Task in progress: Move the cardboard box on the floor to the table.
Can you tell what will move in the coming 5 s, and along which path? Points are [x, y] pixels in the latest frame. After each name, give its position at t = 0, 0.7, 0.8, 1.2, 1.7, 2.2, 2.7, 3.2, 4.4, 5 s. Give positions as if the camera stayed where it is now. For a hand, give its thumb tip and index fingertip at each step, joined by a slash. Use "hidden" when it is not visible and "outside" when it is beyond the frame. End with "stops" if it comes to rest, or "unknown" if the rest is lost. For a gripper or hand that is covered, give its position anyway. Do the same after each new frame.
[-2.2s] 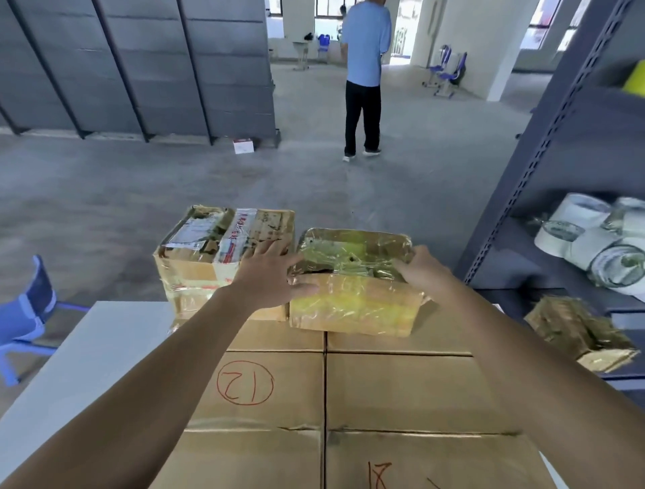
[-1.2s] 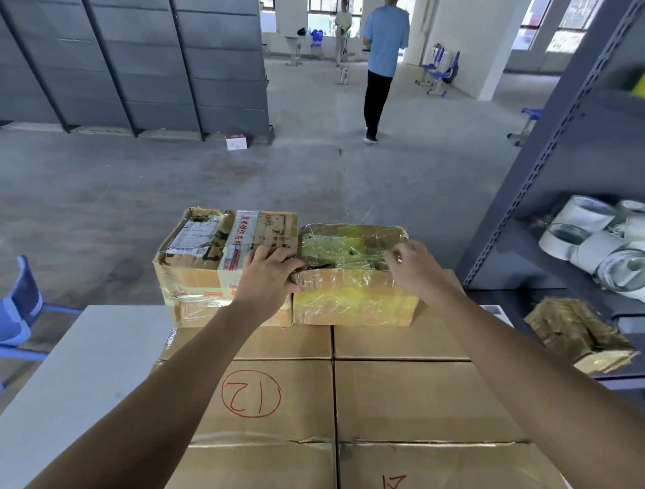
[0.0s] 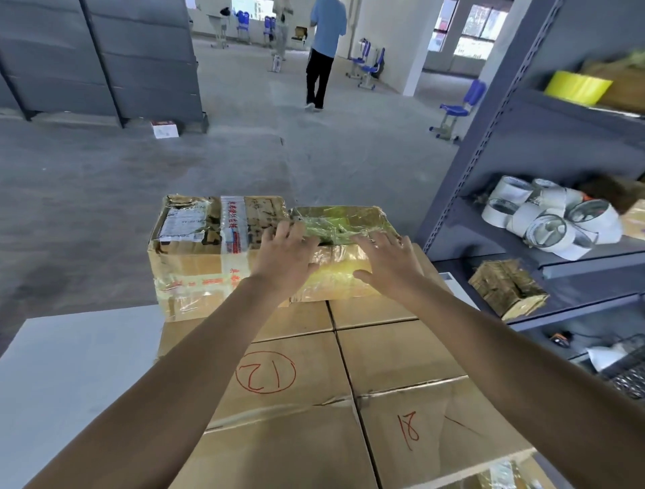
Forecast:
left hand: [318, 261]/[312, 239] [314, 417]/[283, 370] [312, 479]/[274, 425] outside unknown
right hand: [353, 269]/[353, 232] [351, 394]/[345, 341] [346, 441]/[338, 376] outside unknown

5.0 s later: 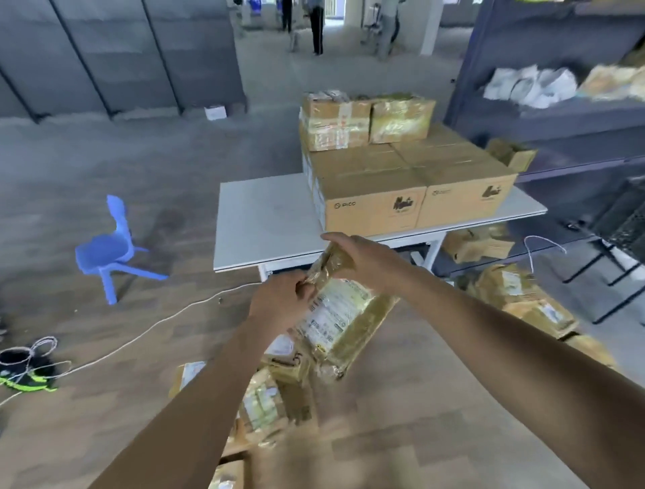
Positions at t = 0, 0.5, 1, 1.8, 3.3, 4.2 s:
small crumpled taped box with shipping label: [341, 315] [424, 249] [461, 207] [456, 155] [414, 149] [411, 152]
left hand: [306, 281]/[302, 292] [428, 219]/[422, 233] [471, 167]/[471, 177] [474, 120]/[471, 115] [428, 106]/[423, 103] [438, 114]/[433, 98]
right hand: [331, 274]/[323, 234] [477, 219]/[487, 190] [506, 171]/[516, 181] [487, 116]/[495, 120] [451, 106]/[453, 109] [449, 103]/[449, 97]

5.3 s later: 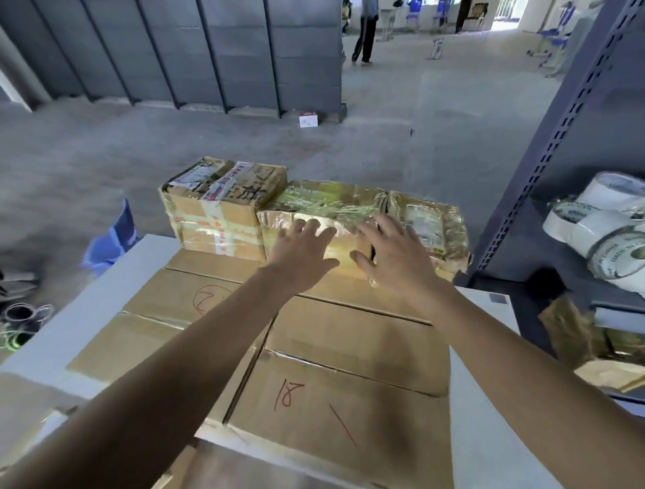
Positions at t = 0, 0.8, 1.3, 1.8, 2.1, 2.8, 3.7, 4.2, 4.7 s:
cardboard box with white label and pink sticker: hidden [124, 463] [124, 463] [124, 463] [127, 463] [81, 460] outside [87, 340] [146, 284]
left hand: [339, 255]/[333, 222] outside outside outside [69, 483]/[72, 484] outside outside outside [76, 275]/[77, 261]
right hand: [353, 251]/[358, 222] outside outside [25, 472]/[44, 441] [103, 461]/[129, 434] [46, 455]/[59, 443] outside [49, 351]/[46, 329] [126, 284]/[136, 258]

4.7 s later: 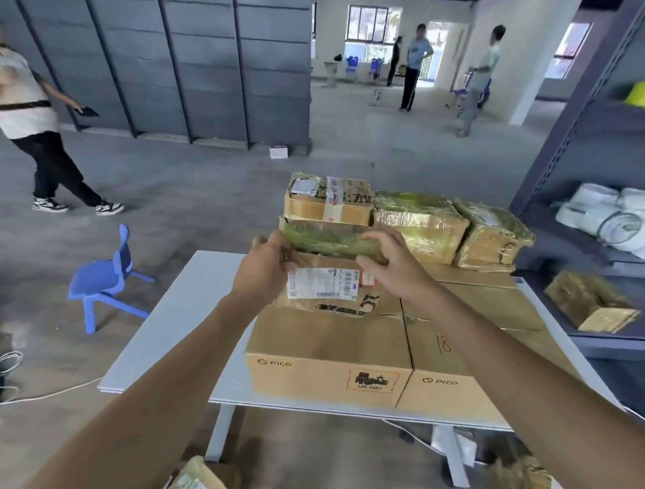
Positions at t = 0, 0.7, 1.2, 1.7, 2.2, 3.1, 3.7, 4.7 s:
cardboard box with white label and pink sticker: [328, 268] [323, 253] [325, 249] [325, 250] [324, 248] [321, 246] [314, 245] [314, 245]
left hand: [287, 260]/[284, 249] [282, 238]/[275, 232] [295, 251]/[292, 236] [296, 264]/[293, 252] [278, 208]/[274, 199] [289, 208]/[290, 190] [245, 360]/[235, 323] outside
right hand: [356, 258]/[356, 239] [346, 247]/[355, 240] [342, 262]/[351, 240] [343, 275]/[350, 259] [368, 227]/[371, 216] [348, 225]/[355, 211] [294, 343]/[295, 314] outside

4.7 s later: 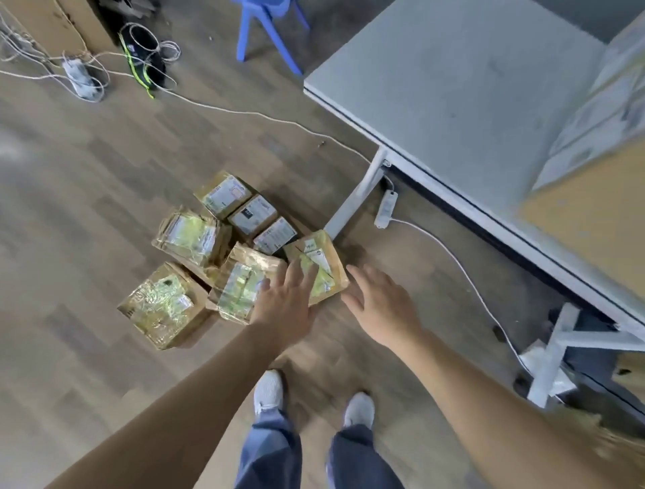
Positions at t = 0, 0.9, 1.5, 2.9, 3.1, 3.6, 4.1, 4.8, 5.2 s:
cardboard box with yellow tape over split label: [319, 265] [321, 266] [348, 248] outside outside outside outside outside outside
left hand: [321, 302]/[313, 259] [334, 290]/[319, 280] [301, 206]/[289, 165] unknown
right hand: [343, 290]/[350, 264] [340, 277]/[351, 273] [402, 240]/[418, 228] unknown

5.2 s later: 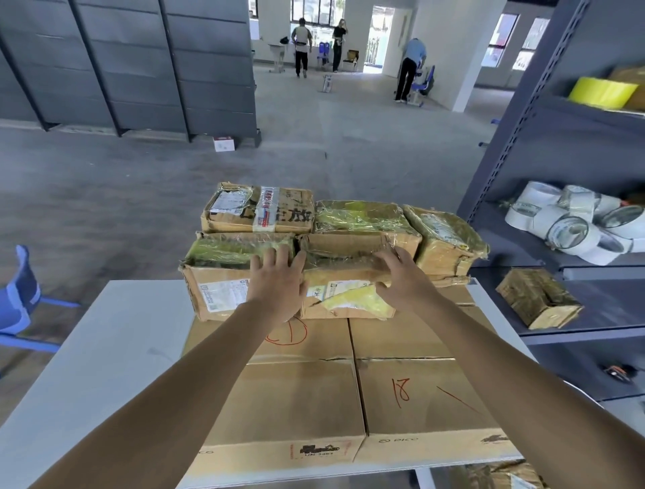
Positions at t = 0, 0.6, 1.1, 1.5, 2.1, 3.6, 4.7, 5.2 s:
taped cardboard box with small blue-edged sticker: outside outside outside outside outside outside [218, 443] [221, 334]
left hand: [306, 276]/[299, 250] [304, 276]/[300, 244] [247, 360]/[241, 322] outside outside outside [161, 425]/[183, 388] [186, 341]/[181, 306]
right hand: [376, 284]/[375, 251] [359, 287]/[362, 256] [300, 371]/[302, 332] outside outside outside [254, 422]/[281, 330] [273, 345]/[283, 292]

